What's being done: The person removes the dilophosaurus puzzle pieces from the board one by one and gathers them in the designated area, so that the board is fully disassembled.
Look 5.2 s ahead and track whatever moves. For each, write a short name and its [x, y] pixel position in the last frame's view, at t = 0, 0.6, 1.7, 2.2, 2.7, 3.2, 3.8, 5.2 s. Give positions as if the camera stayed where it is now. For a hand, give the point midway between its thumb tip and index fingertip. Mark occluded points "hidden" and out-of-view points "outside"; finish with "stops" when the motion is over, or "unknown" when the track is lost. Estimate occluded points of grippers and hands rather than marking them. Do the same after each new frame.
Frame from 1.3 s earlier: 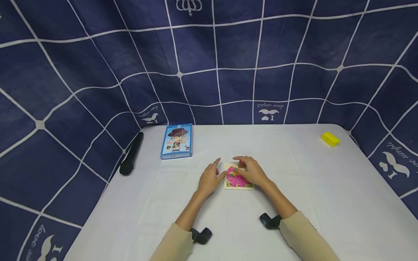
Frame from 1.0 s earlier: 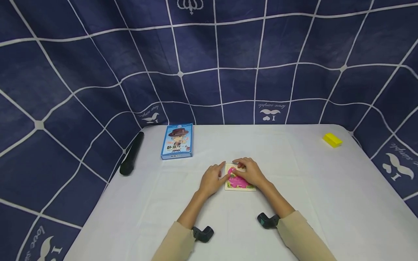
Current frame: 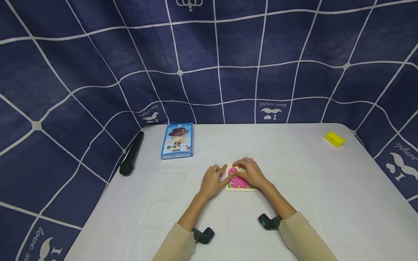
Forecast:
puzzle piece with pink dinosaur head: [232, 171] [232, 170] [240, 165] [272, 163] [269, 166] [269, 168] hidden [270, 168]
right hand: [231, 171] [231, 169] [241, 164] [274, 163] [271, 167] [270, 169] [257, 169] [239, 171]

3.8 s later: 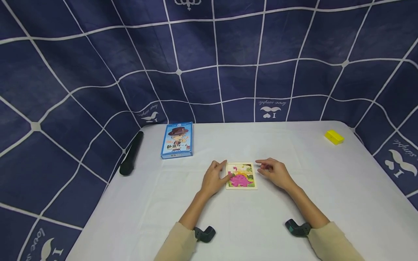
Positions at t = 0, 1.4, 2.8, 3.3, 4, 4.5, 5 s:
cream puzzle piece with pink tab: [240, 167] [239, 168] [238, 168] [239, 167] [240, 166] [262, 161] [283, 166]
right hand: [257, 168] [239, 169] [240, 168] [240, 169] [241, 166] [264, 163] [286, 166]

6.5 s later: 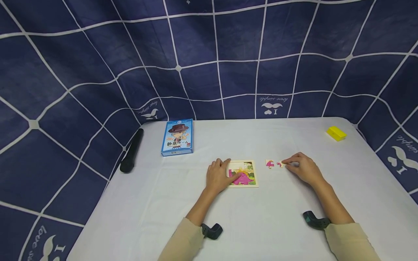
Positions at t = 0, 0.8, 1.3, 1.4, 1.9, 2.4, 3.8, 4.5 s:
corner puzzle piece with green foliage: [250, 165] [250, 165] [241, 165] [242, 165] [242, 165] [242, 165] [240, 165] [252, 159]
square wooden puzzle board: [242, 173] [239, 174] [234, 173] stops
right hand: [286, 166] [250, 165] [239, 166] [239, 166] [240, 167] [239, 168] [239, 166] [253, 159]

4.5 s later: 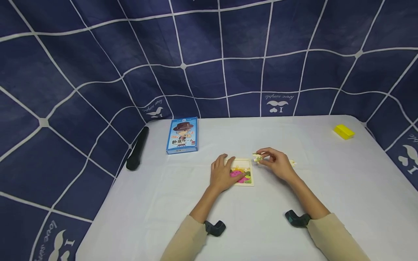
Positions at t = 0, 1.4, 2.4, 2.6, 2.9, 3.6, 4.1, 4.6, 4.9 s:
corner puzzle piece with green foliage: [257, 158] [306, 163] stops
left hand: [238, 167] [238, 167] [228, 168] [227, 170] [225, 170] unknown
right hand: [258, 158] [309, 163] [266, 164] [248, 168] [231, 170] stops

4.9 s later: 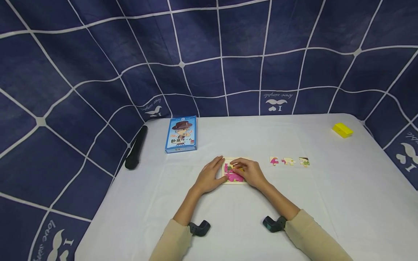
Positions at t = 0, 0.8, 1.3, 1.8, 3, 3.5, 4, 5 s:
puzzle piece with pink dinosaur neck: [229, 168] [255, 167] [273, 171] [276, 172] stops
pink and orange puzzle piece: [237, 171] [237, 171] [237, 171] [237, 171] [236, 170] [237, 171] [236, 169] [244, 166]
right hand: [230, 169] [257, 167] [278, 172] [279, 172] [236, 169] [235, 171] [235, 169] [244, 166]

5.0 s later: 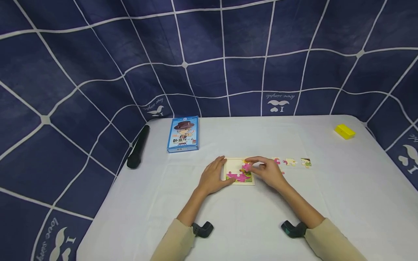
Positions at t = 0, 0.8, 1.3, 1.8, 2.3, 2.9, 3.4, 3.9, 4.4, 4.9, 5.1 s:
pink and orange puzzle piece: [246, 166] [292, 173] stops
green and orange puzzle piece: [248, 173] [248, 173] [248, 173] [248, 173] [248, 173] [248, 173] [247, 171] [247, 171] [246, 171] [247, 169] [254, 166]
right hand: [246, 166] [294, 173] [294, 175] [295, 175] [294, 176] [272, 171] [247, 172] [246, 173] [247, 173] [248, 170] [255, 168]

